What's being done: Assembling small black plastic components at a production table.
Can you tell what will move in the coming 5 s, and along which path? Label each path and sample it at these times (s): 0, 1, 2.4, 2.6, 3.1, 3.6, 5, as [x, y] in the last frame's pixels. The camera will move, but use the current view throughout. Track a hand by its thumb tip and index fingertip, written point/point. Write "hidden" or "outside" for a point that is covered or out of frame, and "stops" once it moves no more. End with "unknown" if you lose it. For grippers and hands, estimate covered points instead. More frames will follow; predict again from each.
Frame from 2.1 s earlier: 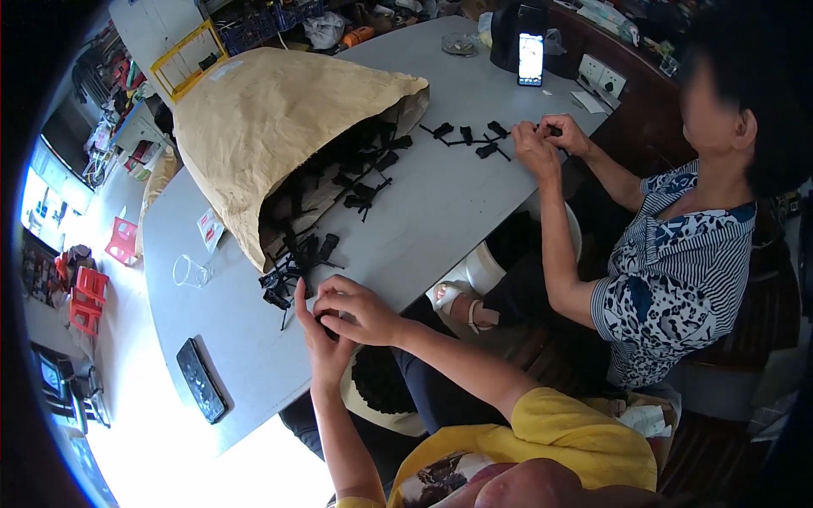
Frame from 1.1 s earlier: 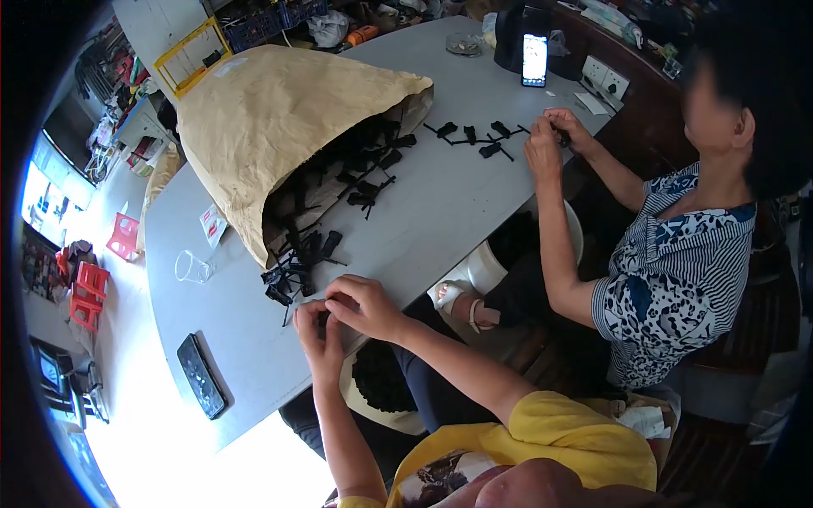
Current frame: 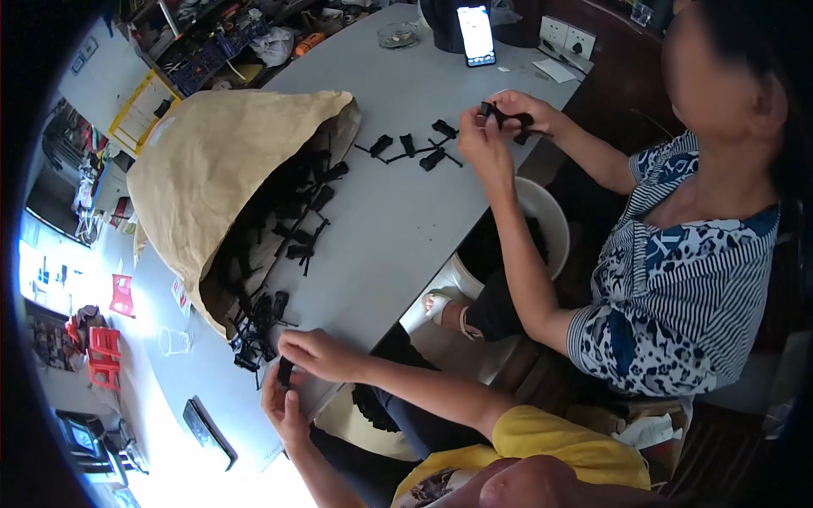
small black plastic part: [285, 372] [277, 383] [282, 380] [285, 379] [286, 380] [278, 397] [273, 373]
left hand: [294, 394]/[278, 362] [293, 398]/[276, 367] [271, 385]/[276, 378] [271, 386]/[276, 379] [272, 385]/[276, 380] [262, 389]/[274, 393] [278, 357]/[261, 353]
right hand: [280, 350]/[292, 356] [281, 373]/[284, 371] [270, 356]/[280, 354] [264, 321]/[266, 317] [271, 318]/[271, 312] [275, 311]/[276, 306] [263, 358]/[255, 343]

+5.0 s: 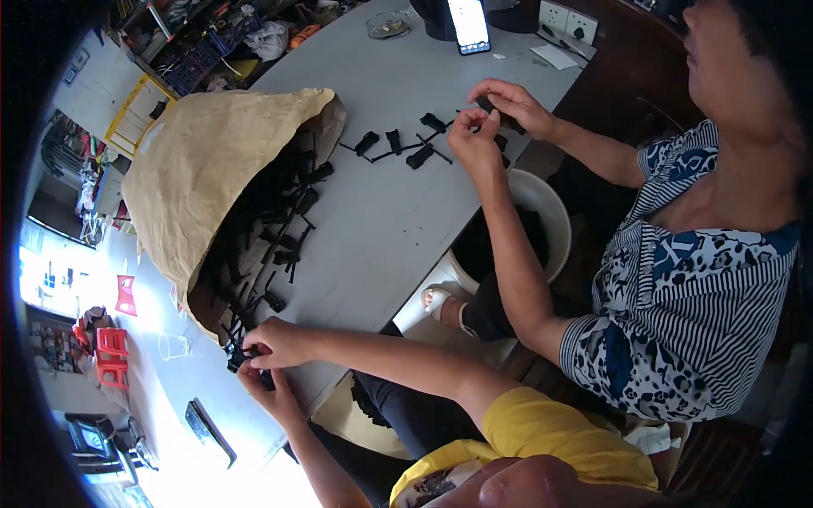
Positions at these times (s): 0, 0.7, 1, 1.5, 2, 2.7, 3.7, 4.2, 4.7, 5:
small black plastic part: [266, 378] [258, 395] [258, 397] [257, 397] [263, 389] [289, 394] [319, 448] [332, 469] hidden hidden
left hand: [269, 363]/[253, 359] [258, 378]/[251, 367] [257, 380]/[255, 369] [257, 380]/[254, 374] [265, 371]/[237, 364] [297, 397]/[294, 398] [315, 453]/[312, 449] [319, 460]/[331, 459] [361, 462]/[357, 450] [375, 463]/[367, 455]
right hand: [254, 365]/[246, 351] [250, 370]/[277, 363] [254, 371]/[277, 364] [250, 379]/[259, 360] [253, 360]/[262, 351] [283, 376]/[286, 375] [310, 452]/[302, 449] [299, 293]/[296, 280] [357, 435]/[354, 437] [359, 457]/[353, 452]

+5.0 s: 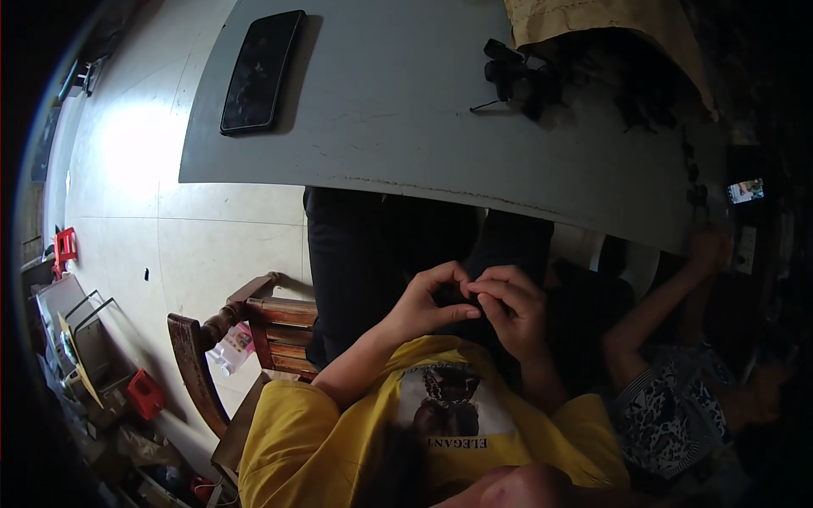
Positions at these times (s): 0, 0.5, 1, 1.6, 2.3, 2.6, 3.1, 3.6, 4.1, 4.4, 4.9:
black plastic part with stem: [465, 296] [470, 287] [483, 289] [496, 285] [478, 272] [480, 272] hidden hidden hidden hidden hidden
black plastic part with stem: [502, 90] [502, 90] [502, 90] [502, 90] [502, 90] [502, 90] [504, 98] [475, 266] [490, 278] [489, 268] [477, 265]
left hand: [476, 313]/[467, 294] [480, 300]/[473, 285] [485, 301]/[477, 294] [481, 308]/[498, 262] [473, 290]/[474, 260] [475, 280]/[478, 268] [465, 269]/[473, 239] [475, 274]/[472, 259] [494, 297]/[493, 272] [492, 282]/[497, 264] [471, 270]/[472, 263]
right hand: [480, 295]/[478, 284] [487, 289]/[483, 278] [493, 294]/[490, 285] [510, 253]/[491, 259] [494, 273]/[487, 257] [493, 275]/[491, 262] [496, 121]/[493, 98] [487, 292]/[475, 268] [517, 275]/[480, 244] [503, 266]/[489, 243] [477, 269]/[482, 249]

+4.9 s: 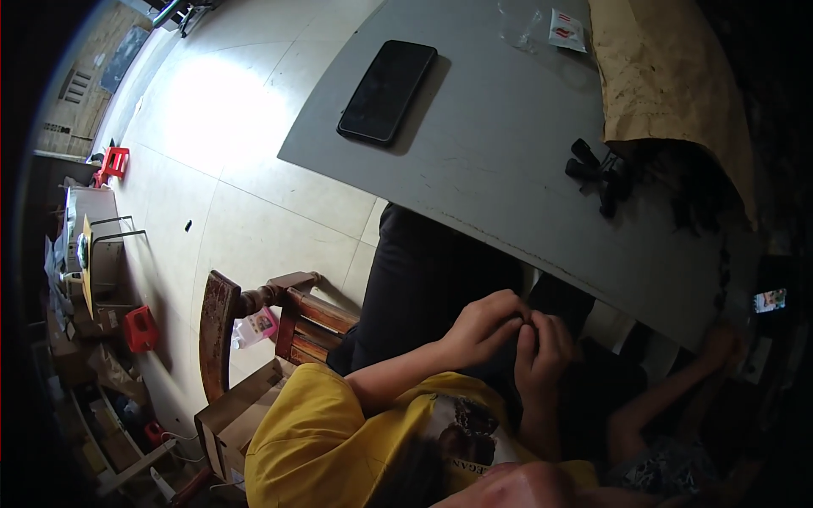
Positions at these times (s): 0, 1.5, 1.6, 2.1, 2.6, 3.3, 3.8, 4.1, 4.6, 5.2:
black plastic part with stem: [527, 320] [541, 322] [535, 323] [520, 332] [521, 325] [506, 310] hidden hidden hidden hidden
black plastic part with stem: hidden hidden hidden [610, 206] [610, 206] [603, 209] [656, 230] [556, 324] [497, 371] [509, 358]
left hand: [519, 324]/[521, 318] [493, 310]/[495, 291] [504, 340]/[504, 325] [514, 346]/[509, 328] [520, 328]/[514, 322] [509, 291]/[516, 305] [527, 306]/[537, 286] [534, 346]/[536, 322] [493, 380]/[492, 368] [498, 378]/[514, 347]
right hand: [525, 325]/[533, 309] [551, 314]/[539, 311] [559, 315]/[540, 310] [520, 339]/[520, 324] [522, 334]/[524, 314] [601, 210]/[614, 199] [670, 239]/[658, 223] [582, 319]/[573, 309] [498, 377]/[508, 368] [533, 345]/[521, 348]

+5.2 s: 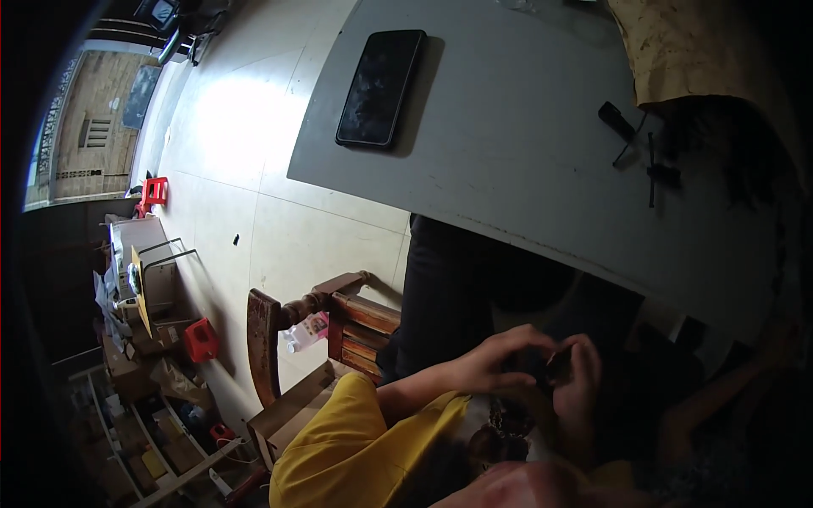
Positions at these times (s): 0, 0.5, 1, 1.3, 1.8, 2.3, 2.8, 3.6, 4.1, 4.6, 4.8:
black plastic part with stem: [549, 362] [547, 343] [526, 313] hidden hidden hidden hidden hidden hidden hidden hidden
left hand: [536, 384]/[554, 350] [535, 356]/[543, 333] [531, 299]/[536, 308] [541, 236]/[548, 239] [527, 207]/[527, 206] [572, 254]/[572, 247] [539, 350]/[553, 330] [548, 384]/[566, 364] [552, 399]/[575, 383] [556, 390]/[571, 374] [549, 380]/[566, 370]
right hand: [577, 345]/[564, 347] [545, 353]/[554, 336] [601, 332]/[599, 330] [593, 307]/[596, 305] [593, 320]/[597, 314] [598, 305]/[596, 304] [580, 325]/[566, 304] [597, 325]/[568, 318] [588, 342]/[580, 316] [571, 363]/[569, 335] [566, 355]/[569, 326]

